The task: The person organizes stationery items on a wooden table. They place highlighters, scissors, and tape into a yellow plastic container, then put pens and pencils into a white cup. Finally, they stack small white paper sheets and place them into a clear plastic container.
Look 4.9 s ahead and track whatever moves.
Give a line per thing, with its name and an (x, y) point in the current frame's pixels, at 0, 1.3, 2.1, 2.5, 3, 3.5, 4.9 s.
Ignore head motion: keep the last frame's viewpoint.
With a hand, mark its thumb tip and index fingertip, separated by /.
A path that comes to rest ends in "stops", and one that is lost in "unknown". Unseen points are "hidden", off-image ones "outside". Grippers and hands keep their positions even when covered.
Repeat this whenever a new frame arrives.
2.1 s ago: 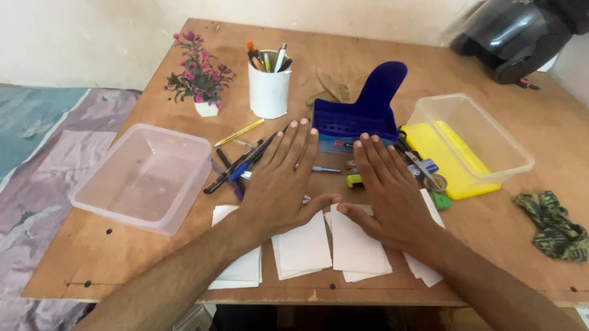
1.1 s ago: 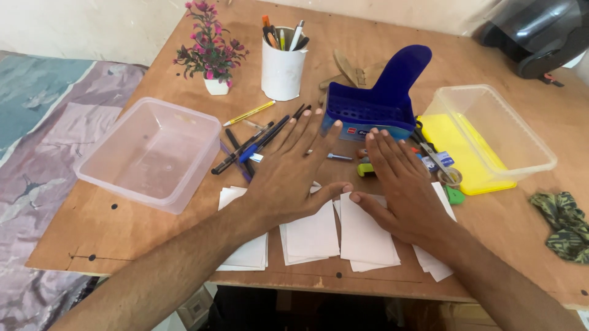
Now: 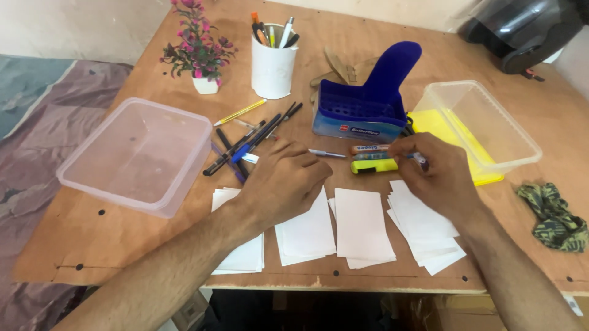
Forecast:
yellow highlighter with black cap: (375, 165) (379, 120) (350, 110) (343, 109) stops
blue glue tube: (371, 156) (371, 156) (371, 156) (371, 156) (372, 154) (360, 116) (359, 105)
left hand: (318, 177)/(322, 177) (355, 129)/(364, 118) (317, 131)/(339, 105) (327, 131)/(336, 132) (340, 150)/(342, 150) (343, 122)/(346, 111) (317, 129)/(332, 103)
right hand: (401, 160)/(396, 151) (385, 130)/(382, 110) (379, 115)/(368, 107) (401, 160)/(394, 154) (388, 164)/(384, 153) (380, 124)/(383, 119) (395, 134)/(393, 122)

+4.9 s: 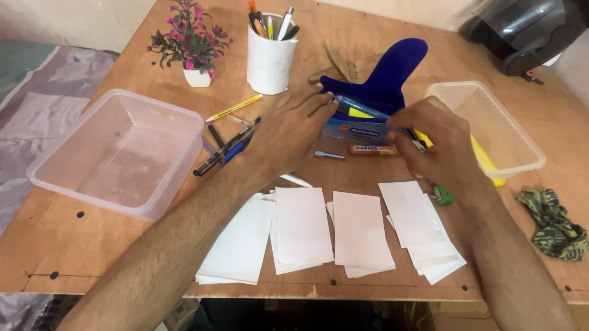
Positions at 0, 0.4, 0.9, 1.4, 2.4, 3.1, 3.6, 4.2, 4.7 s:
orange glue tube: (372, 149) (372, 149) (370, 153) (363, 111) hidden hidden hidden hidden hidden
black-handled scissors: (419, 140) (419, 140) (419, 140) (419, 140) (419, 140) (417, 135) (479, 78) (447, 132) (442, 134)
left hand: (316, 128)/(333, 102) (329, 132)/(333, 133) (345, 157)/(348, 143) (337, 146)/(343, 102) (336, 130)/(340, 126) (342, 154)/(344, 147) (339, 157)/(351, 150) (338, 159)/(345, 150) (339, 159)/(347, 154)
right hand: (397, 136)/(395, 123) (387, 155)/(373, 145) (369, 157)/(365, 144) (385, 116)/(385, 110) (425, 136)/(420, 129) (417, 150)/(420, 147) (496, 102)/(498, 98) (466, 140)/(464, 135) (446, 141)/(441, 129)

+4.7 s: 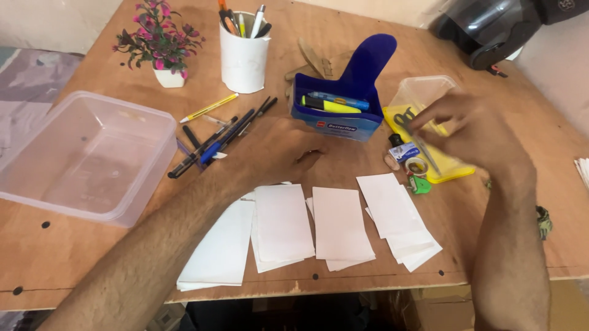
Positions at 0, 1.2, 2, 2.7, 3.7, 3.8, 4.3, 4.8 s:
small beige eraser: (391, 163) (432, 129) (427, 137) (421, 145) hidden hidden hidden hidden
small blue and white box: (404, 152) (404, 152) (403, 151) (453, 87) (423, 140) stops
small black sharpener: (395, 140) (395, 140) (395, 140) (395, 140) (395, 140) (395, 140) (395, 142) (447, 102)
right hand: (419, 136)/(414, 125) (438, 129)/(440, 122) (413, 171)/(393, 153) (459, 96)/(457, 79) (424, 125)/(419, 116) (408, 137)/(404, 127) (405, 151)/(391, 139) (450, 105)/(450, 97)

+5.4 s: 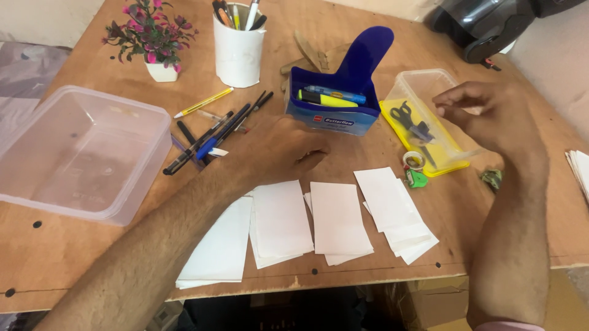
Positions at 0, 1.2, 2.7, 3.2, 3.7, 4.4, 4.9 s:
white and red tape roll: (413, 160) (444, 108) (429, 132) stops
green sharpener: (417, 178) (417, 178) (444, 148) (434, 121) (439, 134) stops
small brownish tape roll: hidden (415, 167) (415, 167) (415, 167) (416, 163) (456, 121) (433, 123)
left hand: (318, 154)/(318, 155) (317, 155)/(318, 155) (317, 155)/(316, 158) (314, 128)/(314, 127) (309, 120)/(308, 122) (302, 123)/(306, 122) (286, 138)/(287, 141)
right hand: (444, 110)/(438, 98) (441, 110)/(449, 97) (448, 160)/(440, 143) (443, 129)/(437, 119) (423, 171)/(410, 161) (462, 129)/(456, 114) (445, 128)/(438, 118)

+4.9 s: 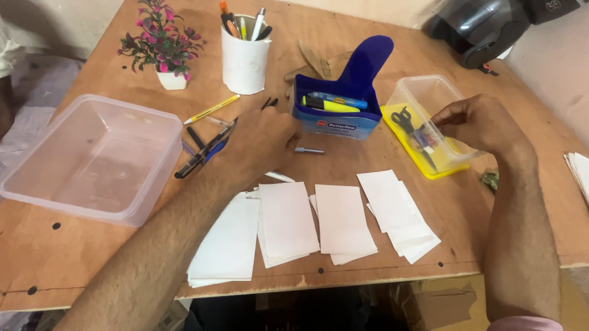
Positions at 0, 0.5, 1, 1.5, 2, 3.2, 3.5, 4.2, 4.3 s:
light blue and white pen: (307, 150) (307, 150) (309, 143) (277, 156) (277, 157) hidden hidden hidden hidden
white cylindrical cup: (246, 62) (246, 62) (246, 62) (246, 62) (251, 62) (302, 100) (233, 34) (230, 76) (225, 65)
bunch of assorted pens: (244, 25) (244, 25) (244, 25) (244, 25) (248, 33) (271, 136) stops
left hand: (288, 142)/(290, 144) (290, 143)/(302, 142) (291, 143)/(302, 142) (264, 80)/(256, 59) (265, 73)/(228, 40) (316, 127)/(275, 48) (258, 66)/outside (250, 95)/(212, 33) (248, 89)/(207, 25)
right hand: (444, 131)/(437, 121) (419, 113)/(413, 108) (337, 146)/(326, 135) (321, 169)/(311, 161) (322, 169)/(314, 163) (322, 146)/(342, 101) (325, 145)/(334, 114) (323, 148)/(330, 129) (322, 148)/(329, 128)

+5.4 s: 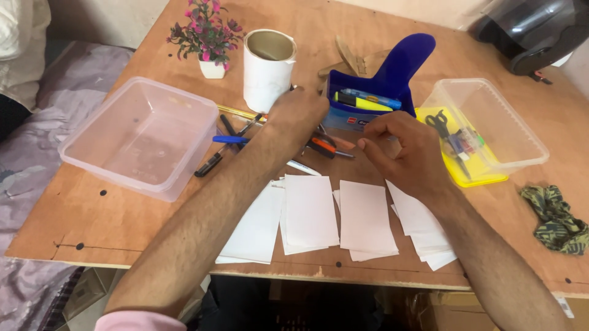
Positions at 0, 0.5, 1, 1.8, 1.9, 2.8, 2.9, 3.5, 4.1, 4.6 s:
black marker: (296, 90) (285, 58) outside hidden hidden (272, 39) stops
slim dark pen: hidden hidden hidden hidden hidden (317, 142) (329, 120) (258, 25) hidden hidden
left hand: (306, 116)/(312, 114) (336, 113)/(357, 95) outside (273, 47)/(280, 18) (275, 50)/(283, 19) (315, 138)/(327, 136) (327, 119)/(341, 114) (246, 19)/outside (260, 46)/(265, 15) (268, 55)/(266, 23)
right hand: (363, 142)/(370, 134) (363, 144)/(369, 135) (363, 141)/(369, 139) (363, 143)/(369, 142) (363, 143)/(370, 142) (364, 142)/(370, 142) (364, 143)/(368, 143) (361, 145)/(366, 143) (335, 168)/(334, 155) (327, 171)/(327, 155)

